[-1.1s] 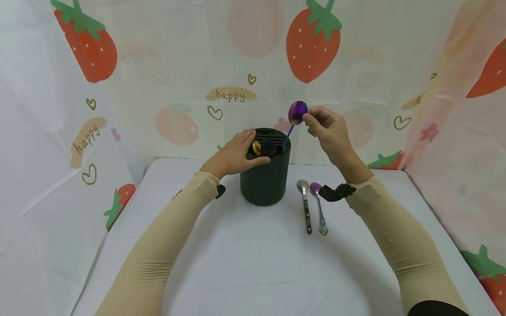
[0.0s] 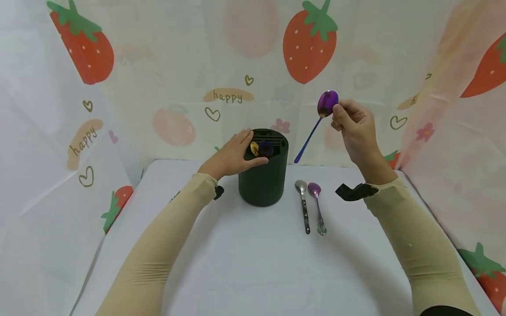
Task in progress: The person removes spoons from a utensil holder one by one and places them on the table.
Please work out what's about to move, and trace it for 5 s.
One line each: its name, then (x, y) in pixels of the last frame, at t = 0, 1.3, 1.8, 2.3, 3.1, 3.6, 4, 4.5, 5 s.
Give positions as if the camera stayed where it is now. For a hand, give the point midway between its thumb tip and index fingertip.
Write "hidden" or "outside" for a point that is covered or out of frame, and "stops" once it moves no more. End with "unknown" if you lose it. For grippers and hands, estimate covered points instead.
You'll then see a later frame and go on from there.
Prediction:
iridescent spoon with blue handle: (319, 121) (326, 182) (331, 190) (329, 196) (331, 199) (332, 201) (335, 201) (341, 224) (341, 224)
right hand: (324, 112) (327, 166) (328, 174) (325, 180) (324, 184) (324, 185) (325, 185) (325, 184) (323, 164)

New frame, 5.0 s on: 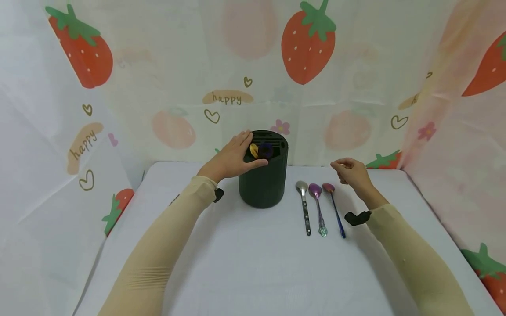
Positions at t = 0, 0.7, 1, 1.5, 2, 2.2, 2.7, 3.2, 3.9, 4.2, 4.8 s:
dark purple spoon: (265, 151) (265, 151) (265, 151) (265, 150) (266, 150) (266, 149) (269, 143) (272, 135) (283, 125) (290, 118) (302, 114)
right hand: (323, 164) (286, 156) (276, 153) (268, 153) (267, 153) (267, 153) (270, 147) (274, 140) (284, 128) (290, 123) (307, 112)

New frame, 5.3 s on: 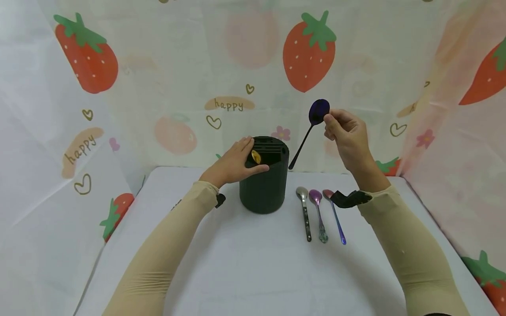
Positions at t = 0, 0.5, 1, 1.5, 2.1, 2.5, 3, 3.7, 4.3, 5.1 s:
dark purple spoon: (311, 128) (316, 141) (320, 155) hidden hidden (347, 185) (350, 190) (345, 201) (343, 202) (342, 205)
right hand: (316, 121) (322, 132) (329, 143) (335, 156) (341, 171) (342, 177) (338, 184) (337, 189) (336, 190) (338, 193)

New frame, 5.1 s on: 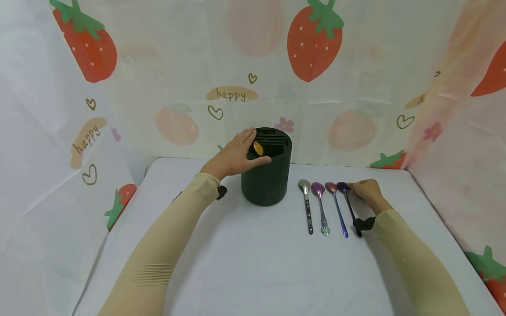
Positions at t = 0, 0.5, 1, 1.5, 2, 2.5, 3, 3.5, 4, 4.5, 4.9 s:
dark purple spoon: (348, 204) (368, 229) stops
gold spoon: (258, 148) (258, 148) (258, 148) (258, 148) (258, 148) (258, 148) (258, 148) (261, 148) (264, 147) (268, 139) (279, 129)
right hand: (341, 186) (343, 175) (317, 156) (289, 150) (271, 146) (261, 146) (258, 148) (261, 147) (267, 147) (270, 140) (279, 130)

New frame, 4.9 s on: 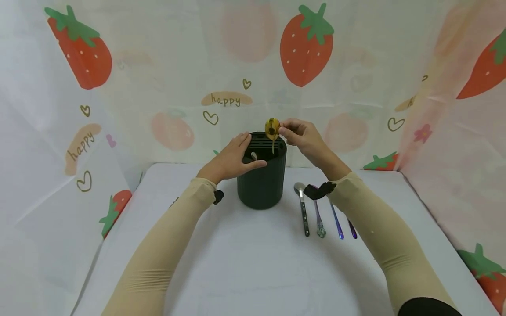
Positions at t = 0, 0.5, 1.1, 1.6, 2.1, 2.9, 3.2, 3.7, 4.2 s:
gold spoon: (273, 133) (281, 125) (293, 119) (300, 119) (312, 126) (337, 155) (349, 166) (360, 186) (358, 194)
right hand: (273, 133) (282, 125) (297, 115) (306, 111) (320, 115) (340, 143) (347, 151) (355, 167) (353, 174)

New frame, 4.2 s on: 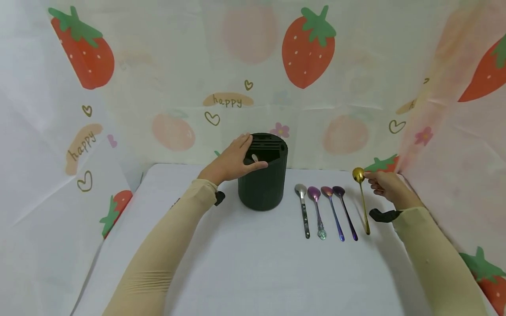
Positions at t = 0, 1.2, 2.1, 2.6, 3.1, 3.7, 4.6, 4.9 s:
gold spoon: (363, 195) (356, 202) (361, 216) (361, 216) (361, 216) hidden hidden hidden
right hand: (354, 175) (347, 188) (351, 181) (320, 159) (289, 150) (266, 153) (255, 155) (254, 156)

